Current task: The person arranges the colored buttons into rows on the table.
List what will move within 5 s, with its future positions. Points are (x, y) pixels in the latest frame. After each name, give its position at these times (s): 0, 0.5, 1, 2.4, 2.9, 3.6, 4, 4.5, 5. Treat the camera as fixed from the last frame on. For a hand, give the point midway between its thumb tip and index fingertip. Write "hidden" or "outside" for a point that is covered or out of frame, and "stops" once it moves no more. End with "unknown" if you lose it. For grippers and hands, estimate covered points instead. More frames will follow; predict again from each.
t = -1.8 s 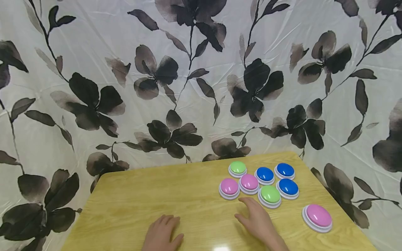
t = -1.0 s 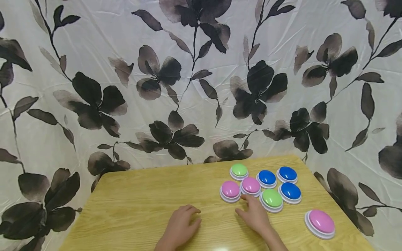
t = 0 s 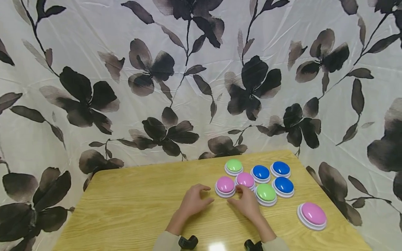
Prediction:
pink button with white base: (225, 186) (225, 186) (225, 186) (201, 188) (186, 188) (177, 190) (182, 188) (195, 183) (201, 184)
left hand: (206, 192) (212, 186) (215, 186) (192, 189) (177, 190) (168, 191) (173, 189) (186, 184) (193, 185)
right hand: (225, 192) (224, 190) (224, 191) (201, 190) (187, 189) (177, 191) (183, 188) (195, 184) (202, 186)

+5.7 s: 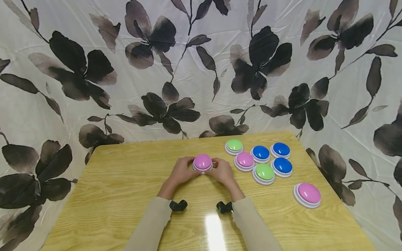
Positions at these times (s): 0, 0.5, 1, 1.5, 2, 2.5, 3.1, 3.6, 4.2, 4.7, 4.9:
pink button with white base: (244, 161) (244, 161) (244, 161) (244, 161) (244, 161) (245, 160) (244, 160) (244, 161) (235, 155) (218, 150) (211, 150)
left hand: (194, 164) (191, 161) (203, 153) (220, 149) (231, 152) (234, 160) (236, 160) (235, 160) (226, 155) (209, 151) (203, 151)
right hand: (202, 165) (205, 165) (220, 156) (236, 151) (242, 155) (243, 158) (239, 161) (239, 162) (231, 155) (213, 152) (207, 151)

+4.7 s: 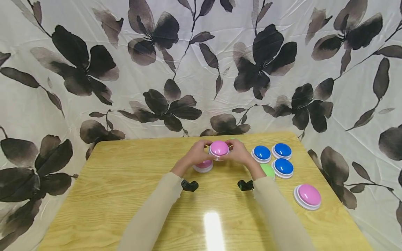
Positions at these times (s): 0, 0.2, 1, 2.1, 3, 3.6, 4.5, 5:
pink button with white base: (219, 149) (212, 148) (188, 150) (182, 162) (182, 165) stops
left hand: (210, 150) (204, 149) (179, 151) (173, 161) (173, 165) (172, 164) (171, 165) (169, 163)
right hand: (214, 150) (208, 150) (184, 152) (178, 161) (179, 164) (179, 164) (179, 164) (182, 159)

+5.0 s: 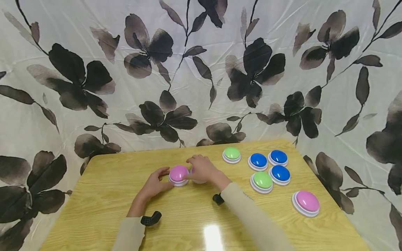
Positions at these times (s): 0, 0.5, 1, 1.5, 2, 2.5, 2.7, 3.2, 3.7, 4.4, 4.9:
green button with white base: (232, 155) (232, 155) (232, 155) (232, 155) (231, 154) (230, 152) (230, 152) (229, 152) (225, 149) (199, 154) (187, 162)
left hand: (167, 173) (170, 156) (197, 148) (211, 151) (215, 153) (218, 152) (221, 153) (220, 153) (214, 150) (189, 155) (176, 163)
right hand: (179, 169) (198, 149) (218, 144) (227, 146) (226, 151) (226, 152) (226, 152) (224, 153) (220, 150) (195, 155) (182, 163)

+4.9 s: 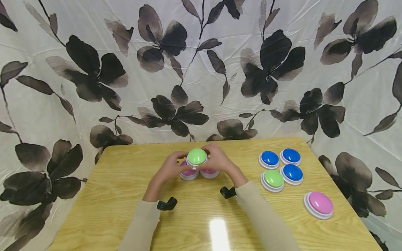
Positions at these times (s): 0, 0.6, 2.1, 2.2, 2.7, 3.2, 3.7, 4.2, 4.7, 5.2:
green button with white base: (197, 158) (181, 166) (166, 170) stops
left hand: (186, 159) (171, 167) (157, 172) (157, 172) (157, 173) (160, 171) (160, 171) (158, 170) (160, 162) (197, 159)
right hand: (192, 159) (177, 166) (163, 170) (163, 170) (165, 171) (165, 171) (166, 170) (173, 156) (198, 152) (227, 156)

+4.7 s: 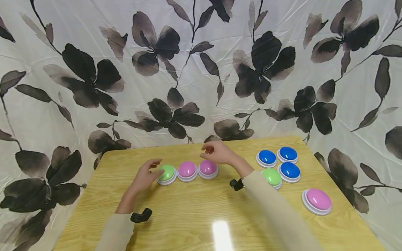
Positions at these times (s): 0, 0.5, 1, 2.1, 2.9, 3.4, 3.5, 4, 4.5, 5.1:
green button with white base: (271, 178) (271, 178) (271, 178) (270, 178) (263, 180) (262, 183) (262, 184) (261, 184) (254, 180) (227, 173)
left hand: (159, 164) (195, 160) (224, 171) (249, 176) (252, 178) (251, 182) (252, 182) (252, 183) (246, 179) (220, 173)
right hand: (196, 153) (224, 156) (249, 164) (263, 176) (256, 180) (256, 184) (257, 183) (256, 183) (251, 180) (225, 173)

